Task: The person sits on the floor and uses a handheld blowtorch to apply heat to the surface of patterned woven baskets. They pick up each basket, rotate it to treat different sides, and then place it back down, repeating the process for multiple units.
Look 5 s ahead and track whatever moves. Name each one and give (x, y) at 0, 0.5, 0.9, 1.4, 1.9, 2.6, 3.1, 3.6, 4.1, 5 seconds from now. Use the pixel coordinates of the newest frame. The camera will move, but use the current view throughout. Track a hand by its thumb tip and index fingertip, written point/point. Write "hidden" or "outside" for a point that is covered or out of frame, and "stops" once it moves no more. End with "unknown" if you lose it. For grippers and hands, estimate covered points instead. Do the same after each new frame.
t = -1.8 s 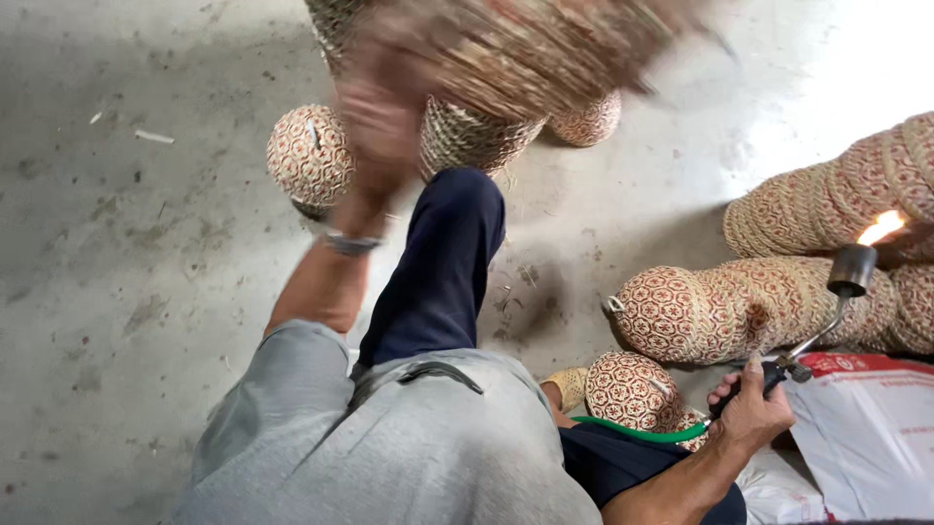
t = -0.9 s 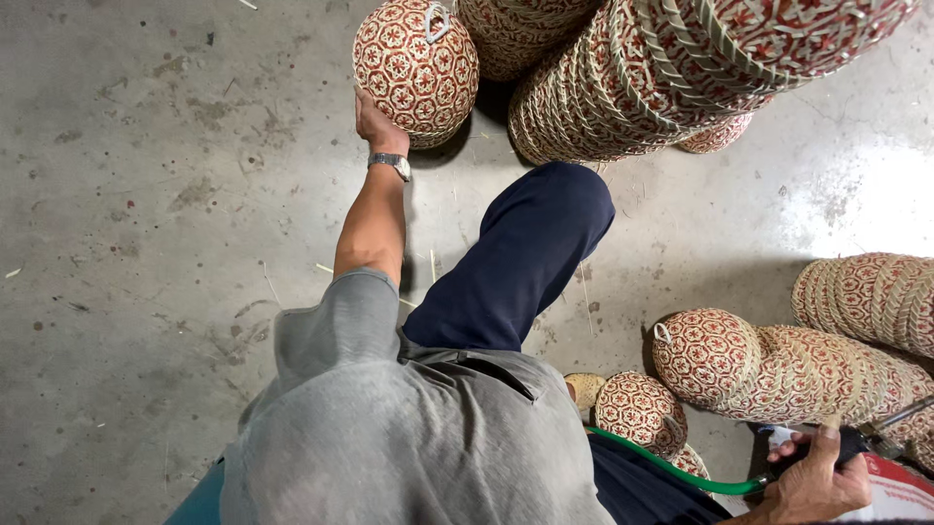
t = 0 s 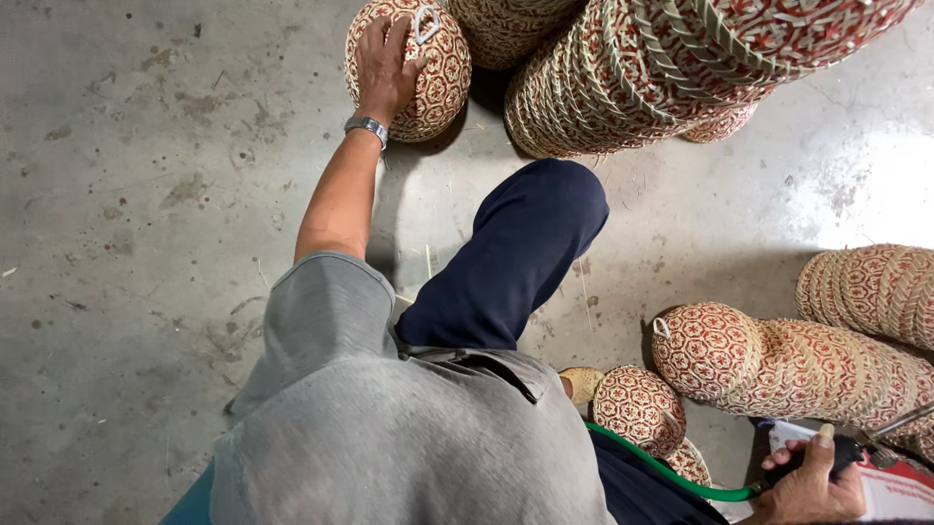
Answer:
blowtorch with green hose: (873, 437) (868, 434) (883, 419) outside outside (891, 438) (917, 376) (910, 408) (883, 416) (916, 428)
red-patterned woven basket: (719, 124) (719, 124) (719, 124) (719, 124) (719, 124) (753, 86) (852, 157) outside outside (929, 248)
short stack of woven baskets: (409, 67) (411, 68) (409, 72) (439, 76) stops
left hand: (427, 60)/(407, 17) (416, 32)/(412, 13) (424, 62)/(407, 41) (700, 246)/(729, 213) (747, 161)/(765, 136) (740, 114)/(736, 83) (795, 118)/(802, 100) (875, 190)/(856, 179) (854, 150)/(842, 146) (844, 138)/(834, 148)
right hand: (821, 435)/(802, 444) (813, 434)/(795, 443) (810, 433)/(793, 443) (864, 455)/(848, 465) (893, 407)/(875, 421) (815, 460)/(800, 475) (866, 413)/(849, 427) (851, 455)/(845, 454) (818, 473)/(815, 463) (872, 496)/(850, 502)

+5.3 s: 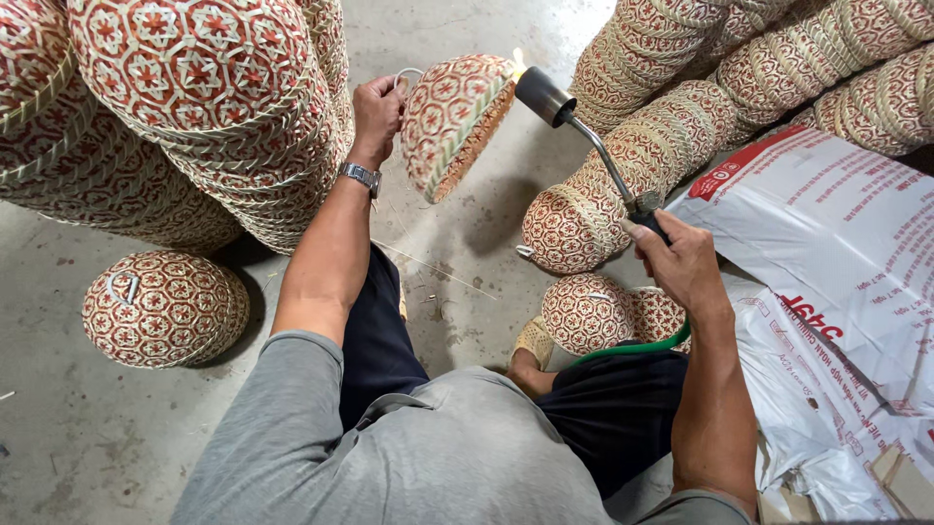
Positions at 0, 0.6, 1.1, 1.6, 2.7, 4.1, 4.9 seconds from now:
blowtorch with green hose: (607, 165) (607, 166) (597, 133) (618, 108) (540, 171) (543, 189) (567, 148)
red-patterned woven basket: (457, 124) (456, 100) (465, 96) (510, 141) (505, 115) (491, 103) (504, 111)
left hand: (406, 80)/(412, 83) (394, 93)/(415, 85) (412, 99)/(437, 90) (453, 128)/(476, 122) (453, 135)/(451, 122) (439, 131)/(421, 106) (449, 124)/(450, 122)
right hand: (631, 224)/(634, 234) (625, 224)/(630, 235) (594, 197)/(605, 206) (582, 162)/(593, 179) (561, 212)/(574, 227) (568, 232)/(587, 242) (581, 201)/(594, 208)

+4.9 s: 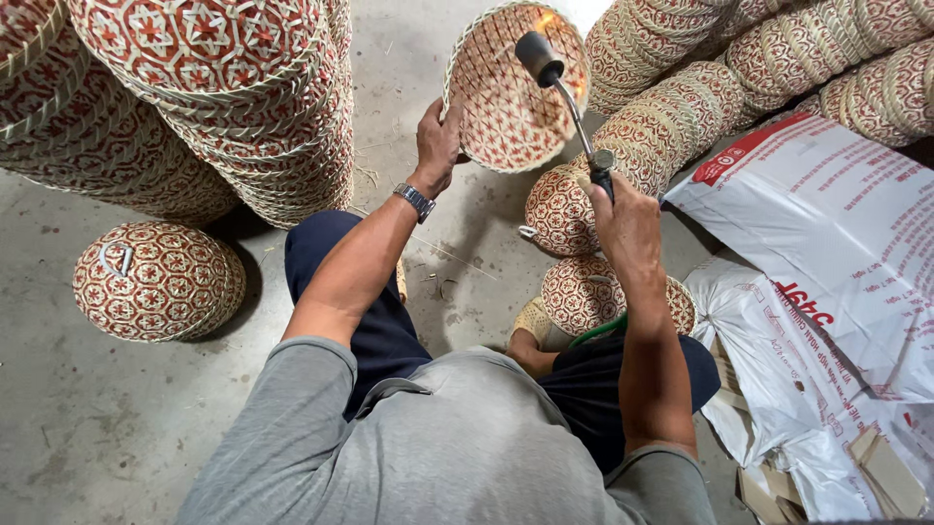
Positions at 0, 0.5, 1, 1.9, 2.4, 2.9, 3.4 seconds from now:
blowtorch with green hose: (579, 127) (568, 154) (555, 161) (655, 109) (684, 113) (605, 149) (566, 163)
red-patterned woven basket: (515, 86) (525, 93) (522, 92) (530, 85) (573, 147) (533, 133) (500, 82)
left hand: (458, 97)/(458, 95) (459, 96)/(469, 110) (460, 95)/(467, 94) (479, 130)/(470, 131) (512, 148)/(499, 121) (474, 136)/(475, 126) (453, 118)/(433, 86)
right hand: (591, 183)/(603, 191) (580, 198)/(593, 208) (571, 204)/(588, 218) (614, 166)/(616, 189) (636, 168)/(644, 181) (616, 205)/(618, 214) (578, 211)/(592, 220)

